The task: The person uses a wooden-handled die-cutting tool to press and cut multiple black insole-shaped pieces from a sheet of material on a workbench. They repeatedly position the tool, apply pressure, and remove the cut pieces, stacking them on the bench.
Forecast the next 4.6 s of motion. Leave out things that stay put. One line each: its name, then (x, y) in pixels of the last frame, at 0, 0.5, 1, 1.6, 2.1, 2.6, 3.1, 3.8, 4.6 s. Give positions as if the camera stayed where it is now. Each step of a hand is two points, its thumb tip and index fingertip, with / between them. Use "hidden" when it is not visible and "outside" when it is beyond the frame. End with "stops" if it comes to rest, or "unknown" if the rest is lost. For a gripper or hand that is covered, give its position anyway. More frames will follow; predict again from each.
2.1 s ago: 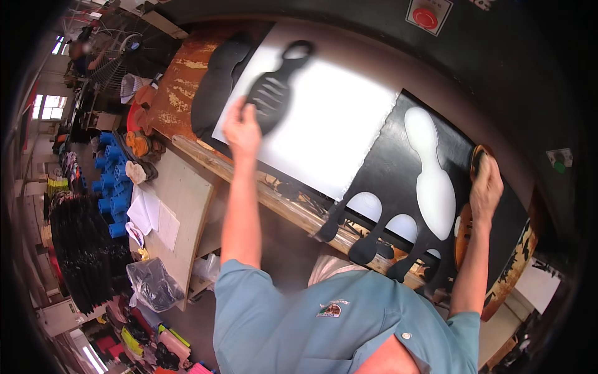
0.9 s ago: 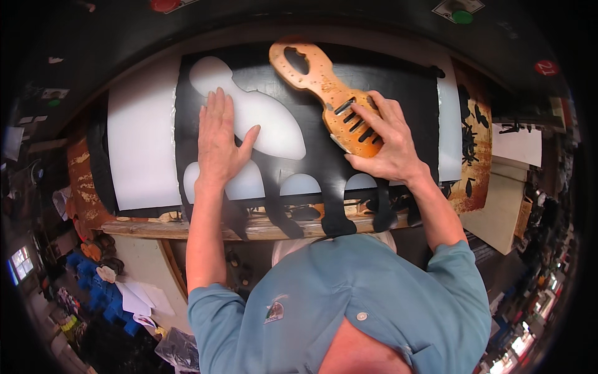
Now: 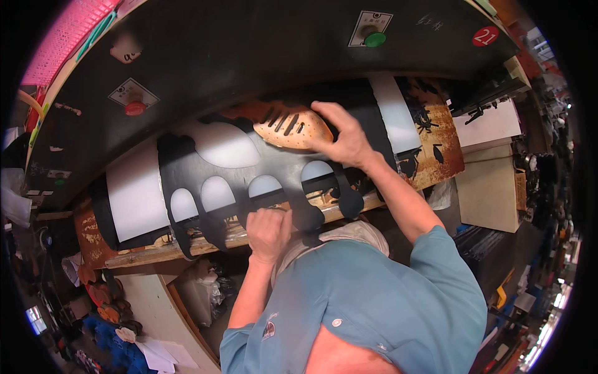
orange wooden die-cutting tool: (271, 120) hidden hidden (264, 131) (245, 125) (278, 122) (296, 120) (318, 120) (390, 116)
black sheet with cut-out holes: (266, 164) (285, 177) (284, 177) (250, 167) (250, 167) (250, 167) (250, 167) (250, 167) (263, 157)
black slotted insole piece: hidden hidden hidden hidden hidden (243, 113) (195, 141) (88, 193) (97, 179)
sliding press table with white board: (257, 168) (267, 162) (259, 161) (244, 174) stops
left hand: (289, 211)/(284, 218) (280, 198)/(274, 208) (282, 193)/(273, 202) (248, 196)/(251, 194) (213, 142)/(201, 124) (322, 185)/(285, 135) (182, 186)/(182, 178) (96, 204)/(88, 209) (196, 163)/(184, 148)
right hand: (316, 133)/(319, 106) (372, 156)/(374, 156) (352, 173)/(353, 173) (327, 163)/(330, 157) (281, 155)/(261, 122) (295, 148)/(289, 127) (315, 151)/(307, 122) (332, 168)/(332, 124) (427, 128)/(383, 112)

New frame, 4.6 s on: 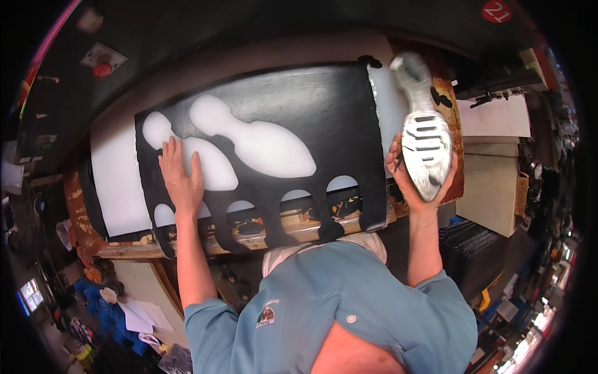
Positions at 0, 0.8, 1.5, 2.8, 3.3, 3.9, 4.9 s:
orange wooden die-cutting tool: (423, 129) (323, 114) (319, 113) hidden hidden (352, 140) (323, 129)
black sheet with cut-out holes: (266, 159) (261, 165) (262, 164) (263, 196) (253, 204) (262, 195) (237, 201)
sliding press table with white board: (252, 150) (252, 150) (252, 150) (249, 139) (252, 147) (258, 147) (249, 161)
left hand: (193, 156)/(179, 140) (245, 116)/(232, 95) (248, 114)/(246, 94) (268, 192)/(266, 191) (266, 188)/(263, 195) (281, 207)/(274, 214) (240, 157)/(227, 140)
right hand: (463, 158)/(416, 123) (352, 165)/(346, 124) (350, 153)/(338, 115) (388, 116)/(390, 102) (377, 165)/(381, 167) (382, 182)/(386, 186) (332, 182)/(326, 132)

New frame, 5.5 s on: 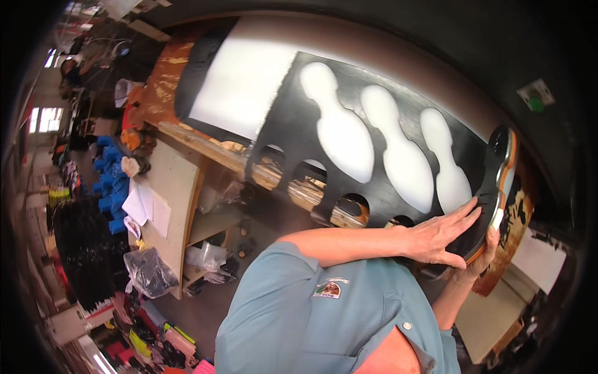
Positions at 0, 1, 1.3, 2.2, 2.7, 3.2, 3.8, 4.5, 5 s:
orange wooden die-cutting tool: (498, 192) (472, 176) (471, 168) (462, 166) (540, 251) (496, 211) (442, 164) (464, 170) (501, 188)
black sheet with cut-out holes: (378, 164) (378, 164) (378, 164) (373, 157) (385, 170) (393, 178) stops
black slotted insole piece: (487, 192) (365, 115) (352, 105) (193, 62) (193, 62) (193, 62) (193, 62) hidden hidden
left hand: (453, 271)/(476, 209) (323, 135)/(331, 123) (313, 115)/(312, 102) (345, 97)/(344, 68) (335, 117)/(342, 90) (333, 114)/(339, 89) (331, 112)/(337, 89) (322, 110)/(324, 81) (301, 115)/(299, 92)
right hand: (491, 232)/(489, 208) (464, 202)/(475, 173) (443, 200)/(474, 176) (439, 202)/(470, 177) (533, 304)/(543, 238) (495, 237)/(510, 215) (495, 154)/(499, 144) (451, 214)/(480, 188) (472, 210)/(498, 197)

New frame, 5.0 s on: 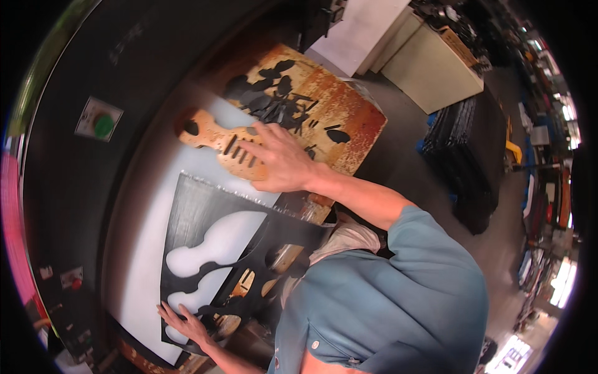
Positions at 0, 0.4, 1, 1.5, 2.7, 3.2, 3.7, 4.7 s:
orange wooden die-cutting tool: (227, 145) (240, 138) stops
black sheet with cut-out holes: (229, 266) (211, 257) (272, 246) (365, 266) (463, 241) (503, 264) (428, 305) (465, 258)
left hand: (178, 307)/(162, 303) (165, 292)/(154, 290) (232, 285)/(229, 278) (356, 293)/(360, 289) (454, 194)/(450, 193) (513, 268)/(512, 263) (415, 340)/(416, 331) (481, 164)/(477, 158)
right hand: (256, 180)/(244, 142) (204, 226)/(190, 197) (290, 228)/(304, 181) (395, 287)/(394, 277) (489, 272)/(488, 274) (512, 311)/(513, 310) (401, 365)/(400, 366) (457, 242)/(455, 242)

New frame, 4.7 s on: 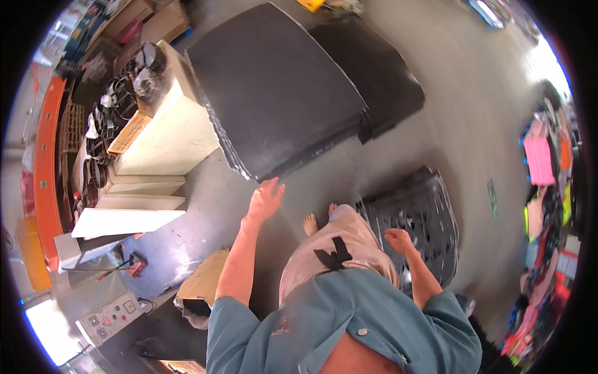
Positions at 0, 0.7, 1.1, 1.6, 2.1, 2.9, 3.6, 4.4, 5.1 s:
uncut black sheet: (271, 84) (271, 84) (271, 84) (250, 67) (283, 100) (309, 40) (275, 93) outside outside
left hand: (282, 187)/(276, 179) (235, 85)/(218, 81) (242, 89)/(221, 83) (242, 90)/(221, 84) (249, 102)/(241, 104) (296, 94)/(277, 87) (307, 200)/(306, 152) (234, 365)/(230, 358) outside
right hand: (386, 235)/(386, 231) (272, 47)/(271, 37) (233, 33)/(239, 20) (233, 29)/(241, 26) (293, 79)/(295, 76) (412, 188)/(389, 154) (278, 95)/(255, 76) (175, 367)/(166, 360) outside

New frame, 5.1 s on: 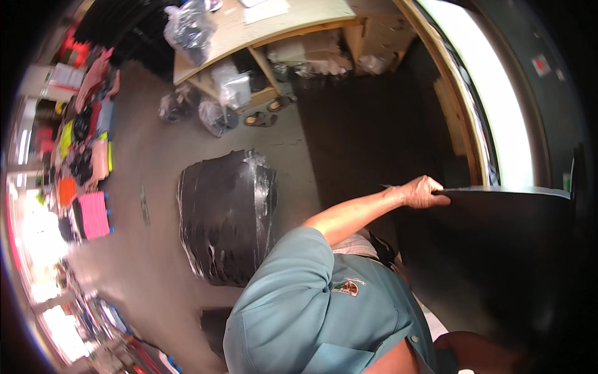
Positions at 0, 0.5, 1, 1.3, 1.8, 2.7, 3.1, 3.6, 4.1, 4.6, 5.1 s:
orange wooden die-cutting tool: (524, 225) (524, 225) (524, 225) (524, 225) (524, 225) (526, 226) (524, 219) (524, 223) (526, 207) (528, 155) (508, 88)
uncut black sheet: (486, 262) (476, 175) (480, 167) (491, 160) (483, 150) (493, 148) (498, 155) (501, 156) (502, 146) (504, 141) (504, 141)
left hand: (451, 206)/(442, 204) (431, 126)/(425, 138) (432, 94)/(422, 104) (443, 54)/(438, 64) (507, 118)/(514, 107) (511, 170)/(520, 159) (517, 177)/(525, 169) (521, 183)/(528, 175) (497, 149)/(510, 135) (482, 91)/(493, 83) (481, 74)/(493, 69)
right hand: (515, 266)/(517, 255) (542, 195)/(542, 192) (462, 278)/(454, 286) (470, 263)/(465, 269) (532, 207)/(534, 217) (506, 227)/(517, 235) (500, 220)/(515, 226) (501, 224)/(516, 231) (502, 213)/(517, 220) (506, 159)/(519, 170) (489, 87)/(505, 92)

